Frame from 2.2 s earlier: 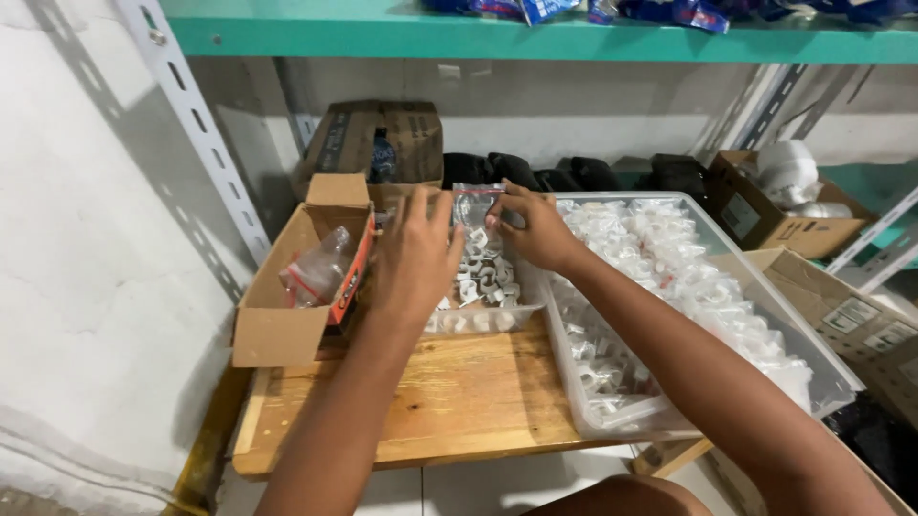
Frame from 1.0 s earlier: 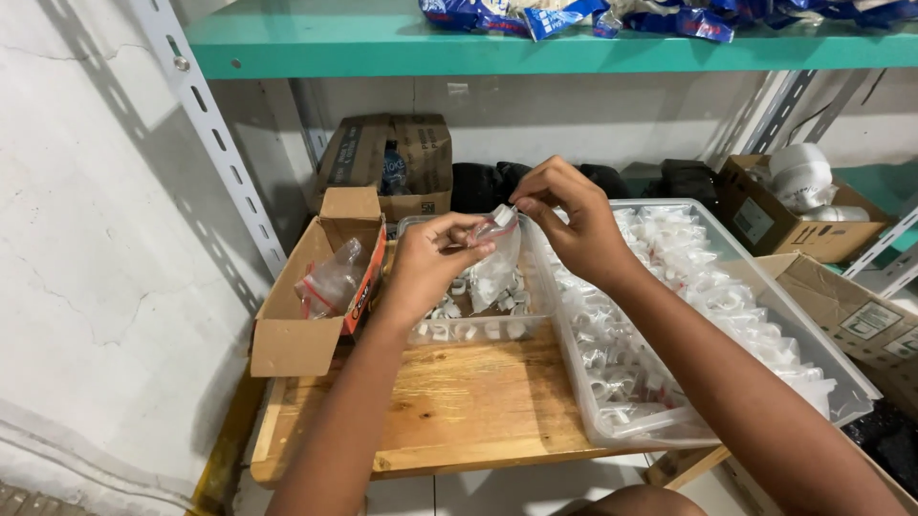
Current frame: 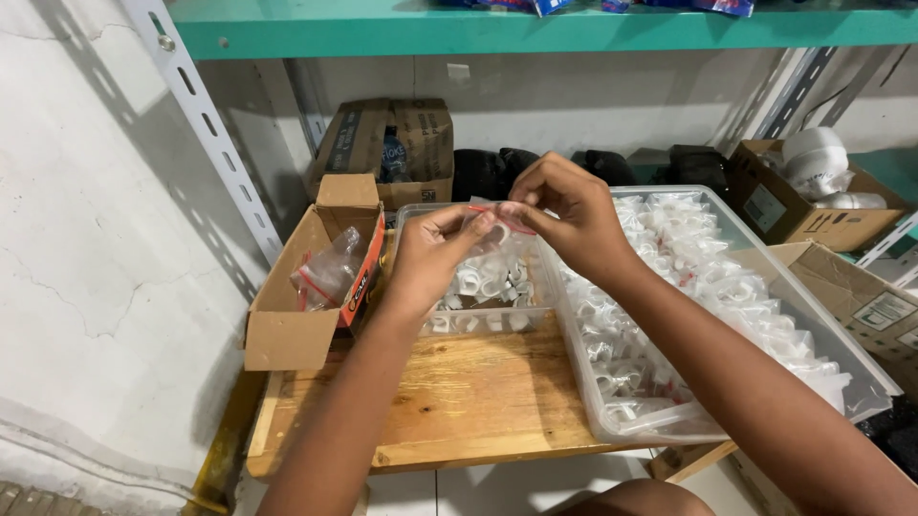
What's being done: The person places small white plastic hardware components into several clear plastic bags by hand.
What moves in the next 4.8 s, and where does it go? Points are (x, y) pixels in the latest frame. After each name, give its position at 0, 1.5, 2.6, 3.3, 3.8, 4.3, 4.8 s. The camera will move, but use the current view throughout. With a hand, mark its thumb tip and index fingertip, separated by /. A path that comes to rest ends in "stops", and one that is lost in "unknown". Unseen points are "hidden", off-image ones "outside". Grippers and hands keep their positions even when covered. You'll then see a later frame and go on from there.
clear zip bag of white clips: (491, 249) (496, 245) (504, 254) (505, 246) (497, 237) (502, 207) (507, 212)
left hand: (496, 216)/(495, 212) (475, 206)/(483, 200) (495, 221)/(497, 216) (480, 209)/(495, 212) (471, 204)/(483, 204) (487, 208)/(440, 174) (481, 191)/(474, 183)
right hand: (508, 204)/(515, 202) (524, 197)/(524, 204) (513, 212)/(519, 219) (514, 213)/(512, 214) (533, 190)/(529, 188) (533, 201)/(530, 194) (519, 230)/(516, 193)

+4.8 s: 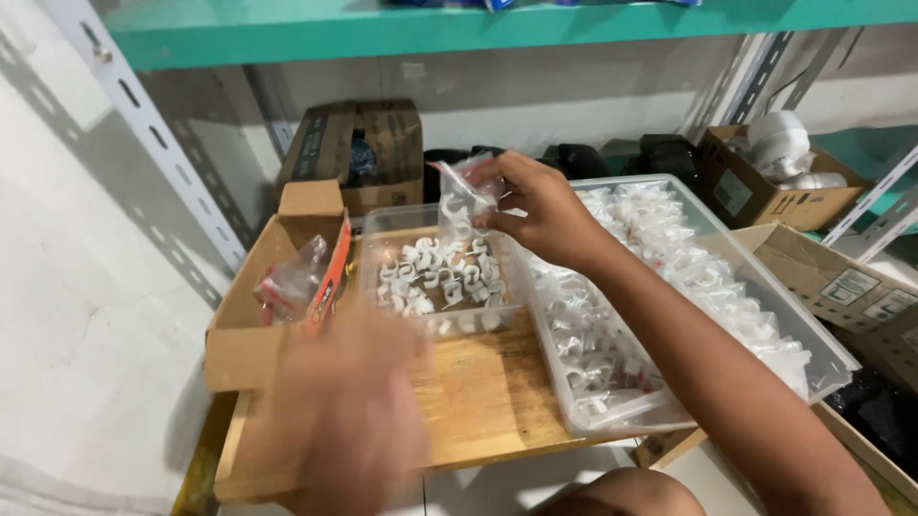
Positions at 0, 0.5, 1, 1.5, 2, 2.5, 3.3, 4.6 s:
clear zip bag of white clips: (465, 202) (491, 179) (513, 181) (516, 178) (510, 193) (512, 193) (545, 183) (539, 193)
left hand: (428, 181)/(421, 172) (497, 181)/(481, 153) (533, 185)/(518, 130) (510, 196)/(501, 150) (491, 197)/(486, 182) (501, 205)/(499, 171) (529, 188)/(526, 174) (497, 184)/(508, 168)
right hand: (478, 220)/(472, 182) (493, 189)/(494, 169) (518, 185)/(509, 147) (524, 185)/(524, 174) (511, 212)/(504, 174) (519, 209)/(517, 191) (562, 184)/(576, 163) (534, 216)/(541, 184)

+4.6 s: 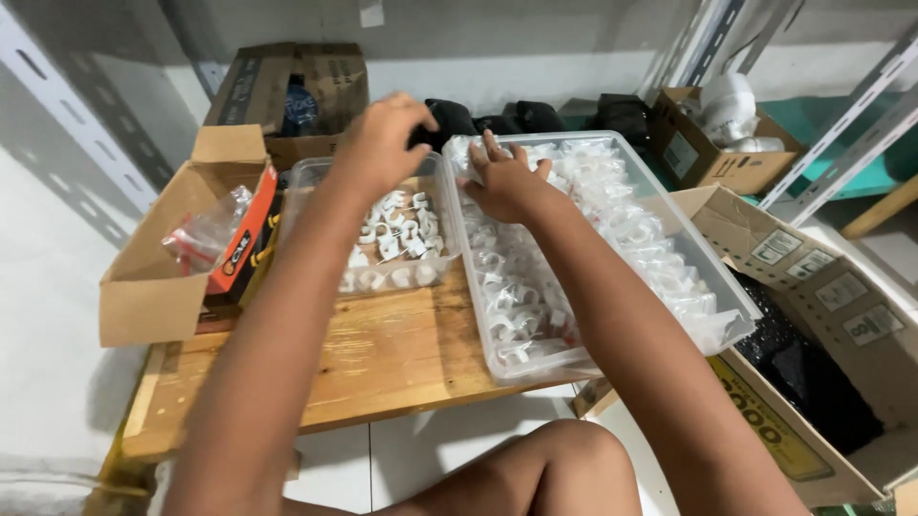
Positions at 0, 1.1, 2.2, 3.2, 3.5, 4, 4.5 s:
empty clear zip bag with red strip: hidden hidden (380, 139) (395, 144) (425, 121) (392, 137) (383, 169)
open orange-sided cardboard box: (195, 239) (203, 257) (219, 243) (208, 239) stops
left hand: (420, 146)/(431, 129) (155, 218)/(161, 213) (244, 225)/(248, 236) (757, 444)/(752, 447) (719, 492)/(722, 479) (340, 233)/(345, 229) (362, 242)/(369, 237)
right hand: (462, 180)/(471, 148) (227, 238)/(224, 227) (407, 126)/(394, 122) (424, 140)/(412, 121) (448, 113)/(450, 107) (418, 131)/(418, 106) (407, 164)/(406, 148)

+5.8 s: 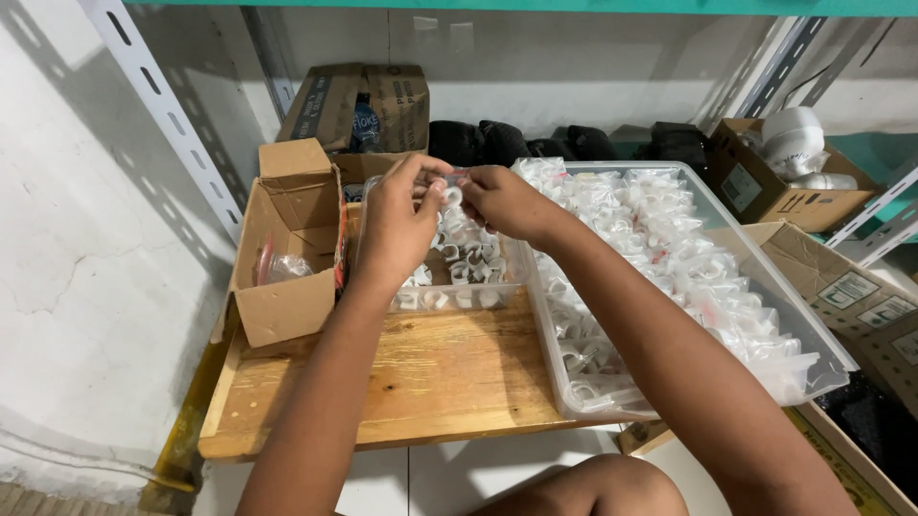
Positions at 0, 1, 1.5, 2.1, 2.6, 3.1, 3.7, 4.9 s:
white plastic cable clip: (452, 196) (453, 188) (459, 179) (445, 175) (457, 171) (443, 178) hidden (455, 211)
left hand: (435, 182)/(448, 172) (444, 181)/(453, 195) (461, 189)/(459, 179) (430, 170)/(448, 182) (453, 164)/(456, 183) (434, 160)/(446, 193) (471, 179)/(463, 201) (444, 201)/(450, 243)
right hand: (464, 181)/(459, 204) (459, 165)/(465, 192) (469, 166)/(468, 193) (456, 149)/(464, 173) (464, 143)/(471, 166) (453, 157)/(463, 169) (483, 168)/(495, 199) (472, 218)/(481, 231)

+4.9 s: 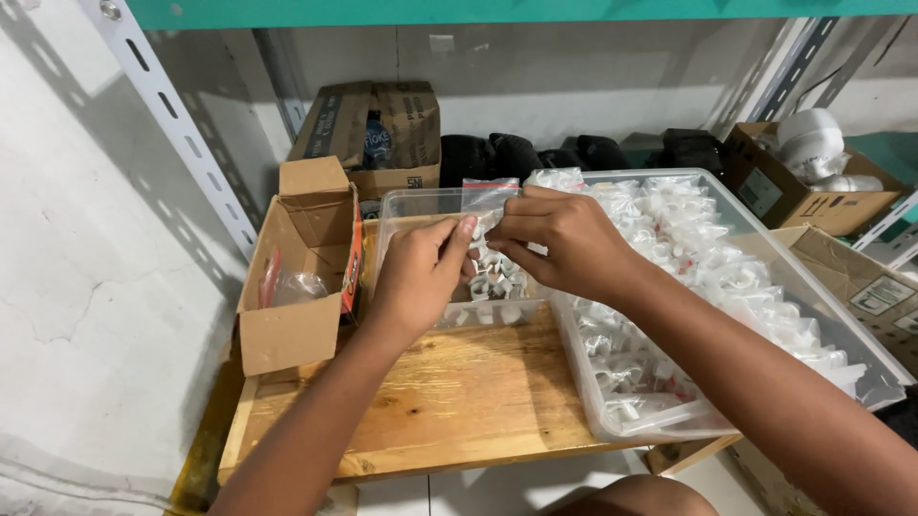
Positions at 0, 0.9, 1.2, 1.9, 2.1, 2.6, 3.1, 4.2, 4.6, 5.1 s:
left hand: (469, 220)/(476, 263) (474, 221)/(476, 250) (475, 219)/(477, 239) (476, 226)/(483, 229) (498, 249)/(484, 220) (478, 226)/(481, 249) (490, 236)/(484, 202) (476, 224)/(476, 225) (485, 235)/(491, 216) (494, 238)/(481, 251)

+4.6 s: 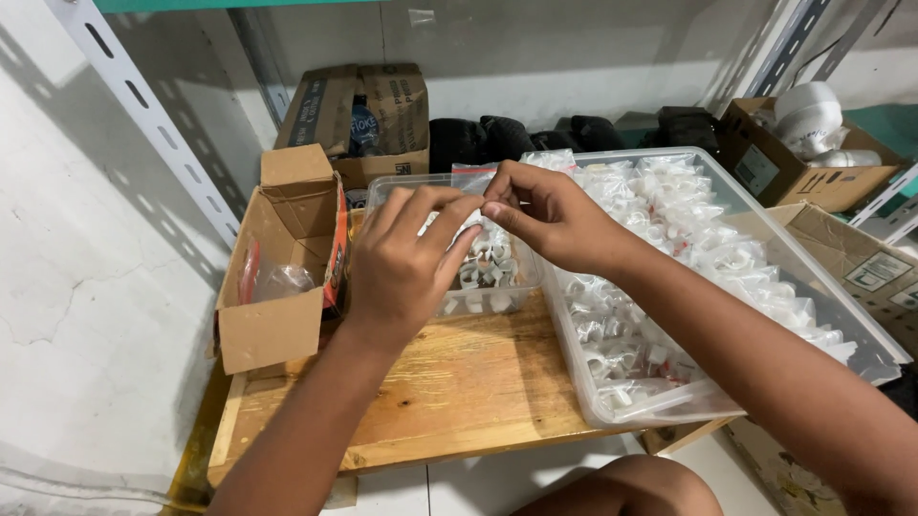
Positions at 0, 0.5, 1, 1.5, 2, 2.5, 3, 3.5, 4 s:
left hand: (469, 219)/(473, 199) (477, 222)/(464, 236) (474, 225)/(472, 205) (458, 212)/(464, 235) (473, 223)/(468, 205) (453, 206)/(461, 204) (454, 206)/(465, 206) (469, 215)/(484, 211) (458, 209)/(472, 208)
right hand: (491, 210)/(488, 217) (487, 215)/(485, 220) (490, 207)/(488, 217) (486, 215)/(486, 220) (487, 211)/(484, 215) (484, 202)/(480, 219) (485, 209)/(490, 226) (492, 202)/(492, 240) (489, 210)/(493, 217)

